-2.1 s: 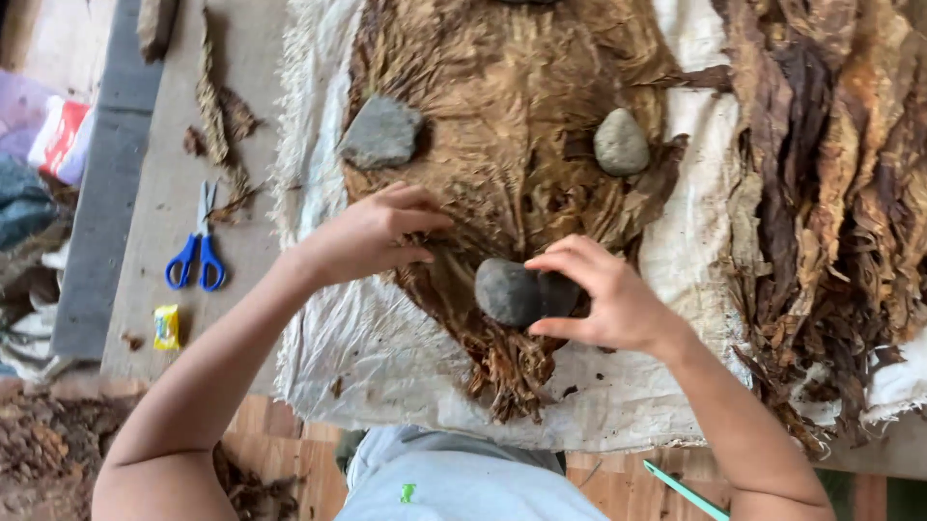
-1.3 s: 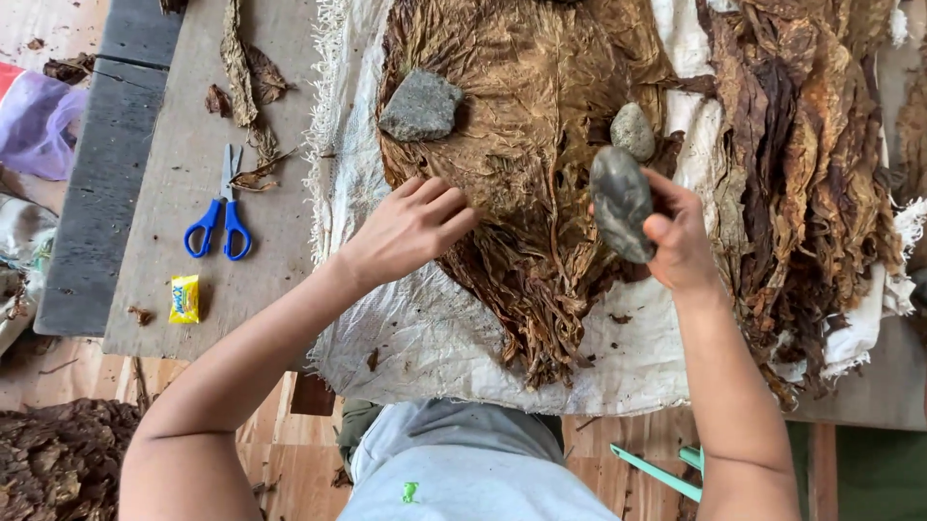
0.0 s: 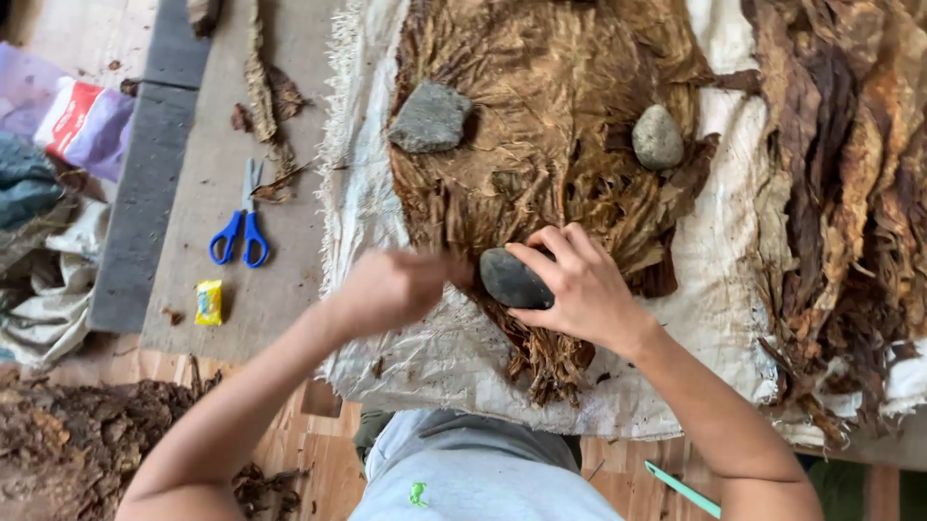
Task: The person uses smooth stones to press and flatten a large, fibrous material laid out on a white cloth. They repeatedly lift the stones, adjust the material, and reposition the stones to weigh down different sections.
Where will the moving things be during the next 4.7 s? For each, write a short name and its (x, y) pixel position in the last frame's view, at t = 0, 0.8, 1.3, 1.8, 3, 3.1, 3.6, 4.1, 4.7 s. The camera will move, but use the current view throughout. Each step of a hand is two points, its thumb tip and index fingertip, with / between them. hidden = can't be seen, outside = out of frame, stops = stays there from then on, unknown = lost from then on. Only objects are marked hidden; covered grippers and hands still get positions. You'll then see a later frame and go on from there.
reddish-brown tobacco leaf: hidden (898, 156) (908, 73) (757, 35) (598, 72) (598, 112) (592, 107) (586, 78) (605, 100)
left hand: (444, 270)/(466, 265) (437, 211)/(452, 181) (393, 224)/(414, 194) (739, 121)/(712, 90) (546, 110)/outside (534, 127)/outside (540, 129)/(551, 25) (558, 104)/(543, 107) (546, 157)/(559, 127)
right hand: (516, 311)/(511, 252) (866, 248)/(887, 249) outside (784, 97)/(787, 92) (661, 80)/(642, 74) (651, 96)/(635, 103) (586, 123)/(587, 122) (600, 140)/(614, 96) (610, 151)/(644, 105)

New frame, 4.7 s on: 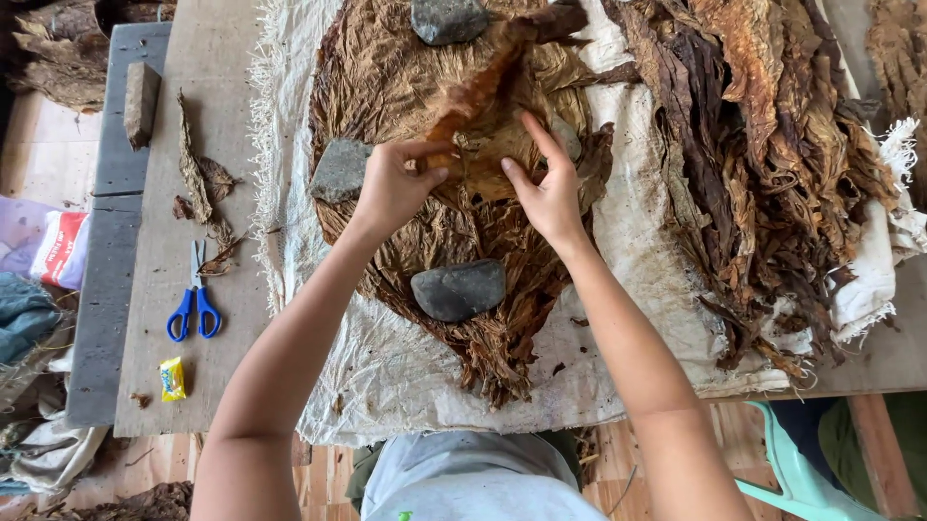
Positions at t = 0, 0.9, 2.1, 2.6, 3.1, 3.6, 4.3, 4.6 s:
dark smooth oblong stone: (458, 289) (452, 290) (492, 237) (460, 280) (467, 287) stops
reddish-brown tobacco leaf: (485, 116) (489, 170) (470, 201) (455, 196) (455, 206) (471, 175) (482, 173) (478, 167)
left hand: (449, 175)/(452, 147) (456, 89)/(479, 38) (490, 285)/(446, 240) (465, 328)/(419, 272) (431, 178)/(417, 152) (428, 109)/(433, 99) (463, 83)/(442, 78) (440, 102)/(442, 90)
right hand: (507, 157)/(522, 112) (454, 327)/(453, 268) (493, 287)/(481, 219) (459, 319)/(457, 255) (448, 203)/(459, 158) (506, 123)/(518, 113) (523, 104)/(522, 87) (527, 61)/(518, 71)

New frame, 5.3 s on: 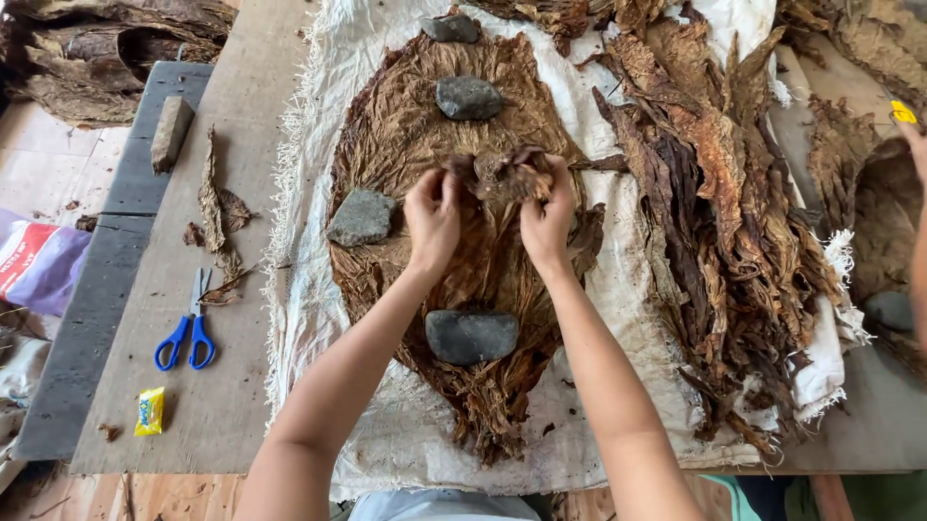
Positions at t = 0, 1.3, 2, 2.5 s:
reddish-brown tobacco leaf: (490, 232) (478, 229) (460, 213) (450, 230)
left hand: (459, 173)/(463, 181) (412, 220)/(410, 157) (382, 225)/(407, 149) (373, 249)/(371, 186)
right hand: (534, 174)/(524, 163) (537, 194)/(535, 192) (420, 215)/(395, 196) (399, 231)/(381, 193)

